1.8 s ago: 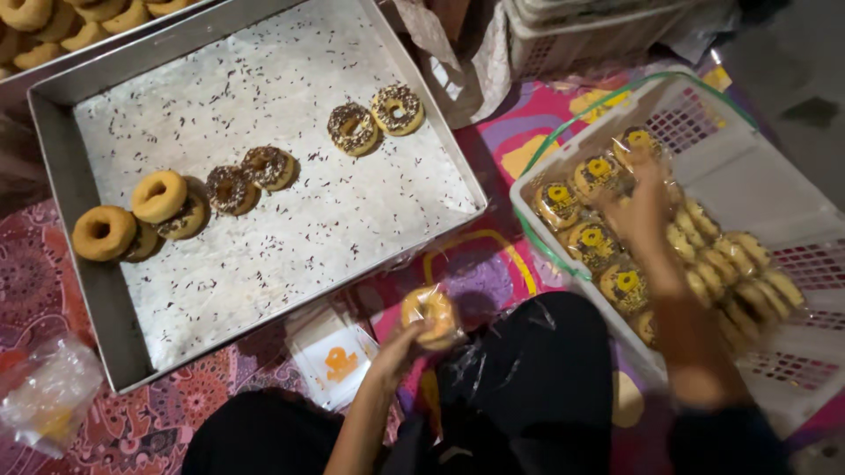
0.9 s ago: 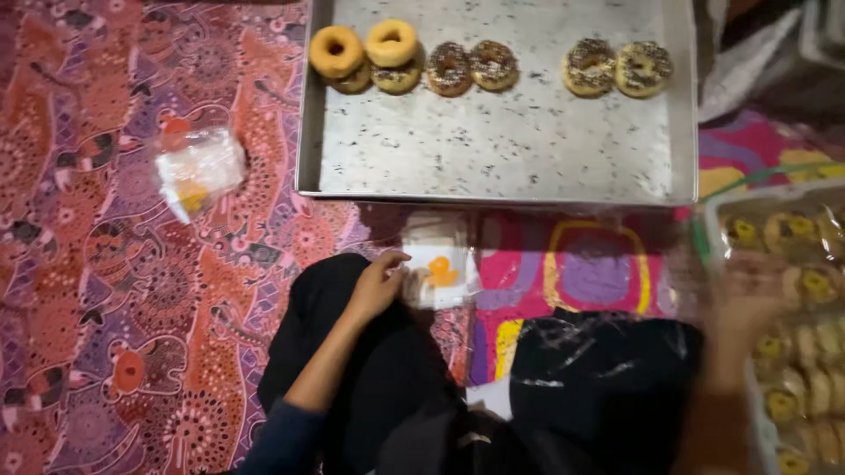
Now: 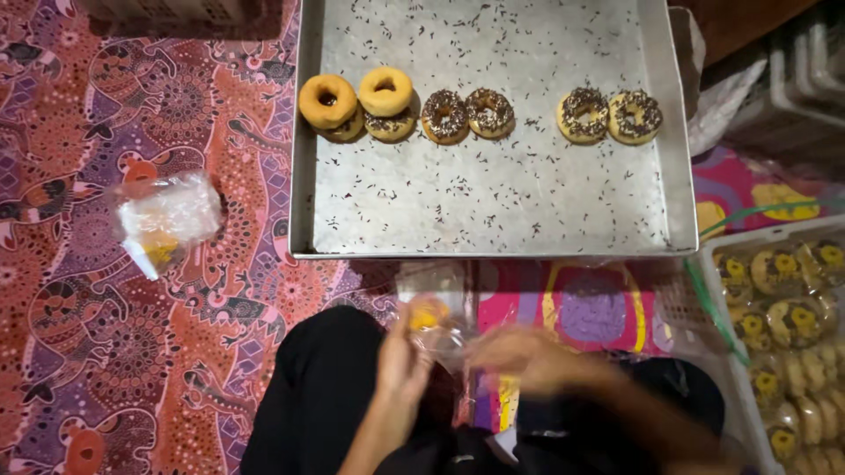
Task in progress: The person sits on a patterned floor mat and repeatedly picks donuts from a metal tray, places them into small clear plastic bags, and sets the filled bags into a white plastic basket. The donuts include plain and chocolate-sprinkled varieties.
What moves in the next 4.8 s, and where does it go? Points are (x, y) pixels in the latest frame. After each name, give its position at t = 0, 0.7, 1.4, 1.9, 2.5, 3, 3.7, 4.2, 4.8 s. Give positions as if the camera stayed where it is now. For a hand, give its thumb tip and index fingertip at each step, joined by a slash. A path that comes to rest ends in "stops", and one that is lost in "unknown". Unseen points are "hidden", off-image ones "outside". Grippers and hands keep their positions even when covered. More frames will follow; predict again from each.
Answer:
chocolate-sprinkled donut: (582, 115) (530, 336) (499, 379) outside (428, 432) (464, 336) (520, 304) stops
chocolate-sprinkled donut: (635, 117) (635, 117) (635, 117) (635, 117) (635, 117) (635, 117) (635, 117) (635, 117) (515, 333)
clear plastic bag with yellow logo: (437, 329) (471, 296) (493, 382) outside (428, 438) (461, 336) (520, 304) stops
clear plastic bag with yellow logo: hidden hidden hidden hidden hidden hidden (444, 323) (369, 329) (465, 291)
left hand: (401, 303)/(427, 294) (413, 277)/(439, 250) (493, 371)/(447, 328) outside (391, 443)/(398, 435) (420, 404)/(410, 372) (429, 315)/(404, 269) (342, 307)/(366, 297) (426, 299)/(457, 280)
right hand: (485, 384)/(468, 358) (530, 364)/(622, 302) (524, 396)/(521, 377) (582, 418)/(597, 405) (445, 405)/(433, 402) (479, 341)/(485, 323) (428, 305)/(439, 307) (594, 175)/(628, 88) (516, 374)/(609, 314)

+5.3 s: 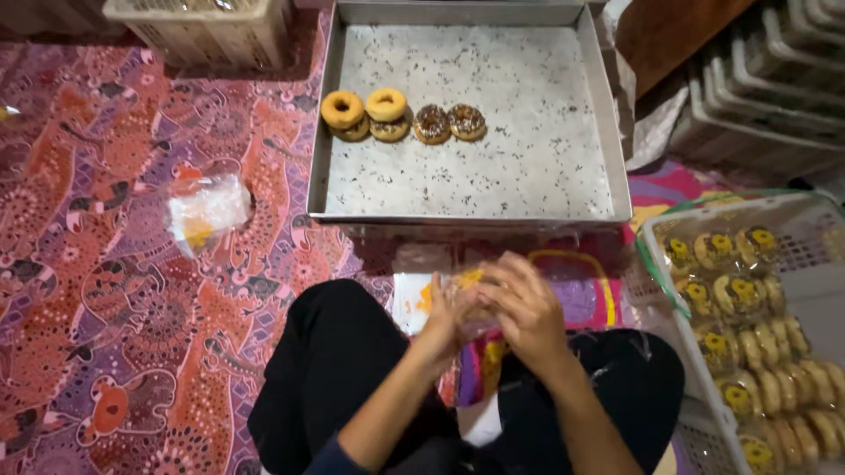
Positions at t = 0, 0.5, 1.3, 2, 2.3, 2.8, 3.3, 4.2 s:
chocolate-sprinkled donut: (475, 293) (478, 424) (357, 340) (509, 299) stops
dark chocolate-sprinkled donut: (466, 123) (466, 123) (466, 123) (466, 123) (466, 123) (466, 123) (456, 261) (491, 373)
clear plastic bag with yellow logo: (469, 290) (482, 416) (358, 340) (508, 298) stops
clear plastic bag with yellow logo: hidden hidden (432, 305) (432, 305) (431, 317) (352, 270) (414, 253) (490, 370)
left hand: (479, 312)/(451, 275) (468, 383)/(479, 379) (341, 387)/(340, 382) (429, 319)/(406, 269) (416, 309)/(409, 283) (333, 256)/(352, 249) (377, 240)/(401, 231) (460, 351)/(475, 350)
right hand: (490, 314)/(482, 295) (512, 358)/(521, 341) (397, 358)/(395, 353) (470, 283)/(478, 276) (416, 303)/(423, 305) (454, 177)/(474, 127) (460, 287)/(508, 206) (506, 369)/(498, 347)

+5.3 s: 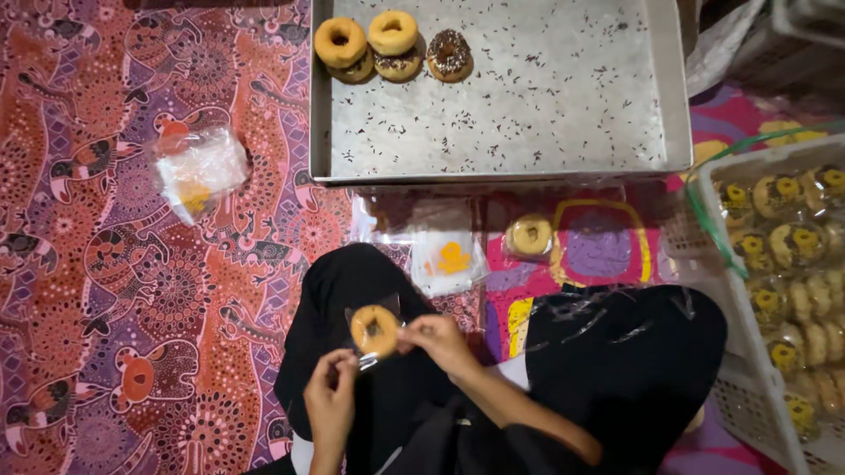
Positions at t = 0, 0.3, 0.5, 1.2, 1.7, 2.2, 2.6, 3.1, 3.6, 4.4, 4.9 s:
dark chocolate-sprinkled donut: (375, 330) (477, 274) (547, 230) stops
dark chocolate-sprinkled donut: (449, 55) (449, 55) (449, 55) (449, 55) (449, 55) (449, 55) (494, 205) (482, 228) (519, 319) (476, 332) (453, 339)
clear plastic bag with yellow logo: (375, 330) (477, 273) (547, 229) stops
clear plastic bag with yellow logo: (448, 255) (448, 255) (448, 255) (469, 288) (471, 301) (378, 185) (413, 180) (485, 231) (527, 327) (518, 396) (457, 342)
left hand: (349, 355)/(352, 350) (432, 332)/(421, 301) (414, 244)/(411, 229) (459, 239)/(463, 228) (456, 251)/(456, 228) (343, 160)/(364, 145) (380, 162)/(403, 152) (484, 215)/(462, 194) (520, 290)/(531, 283) (510, 390)/(525, 378) (414, 320)/(424, 322)
right hand: (401, 331)/(403, 333) (497, 276)/(504, 264) (559, 225)/(576, 219) (495, 261)/(498, 247) (468, 303)/(471, 292) (435, 69)/outside (484, 210)/(551, 105) (522, 266)/(576, 204) (576, 304)/(568, 279) (635, 278)/(661, 225) (484, 303)/(468, 305)

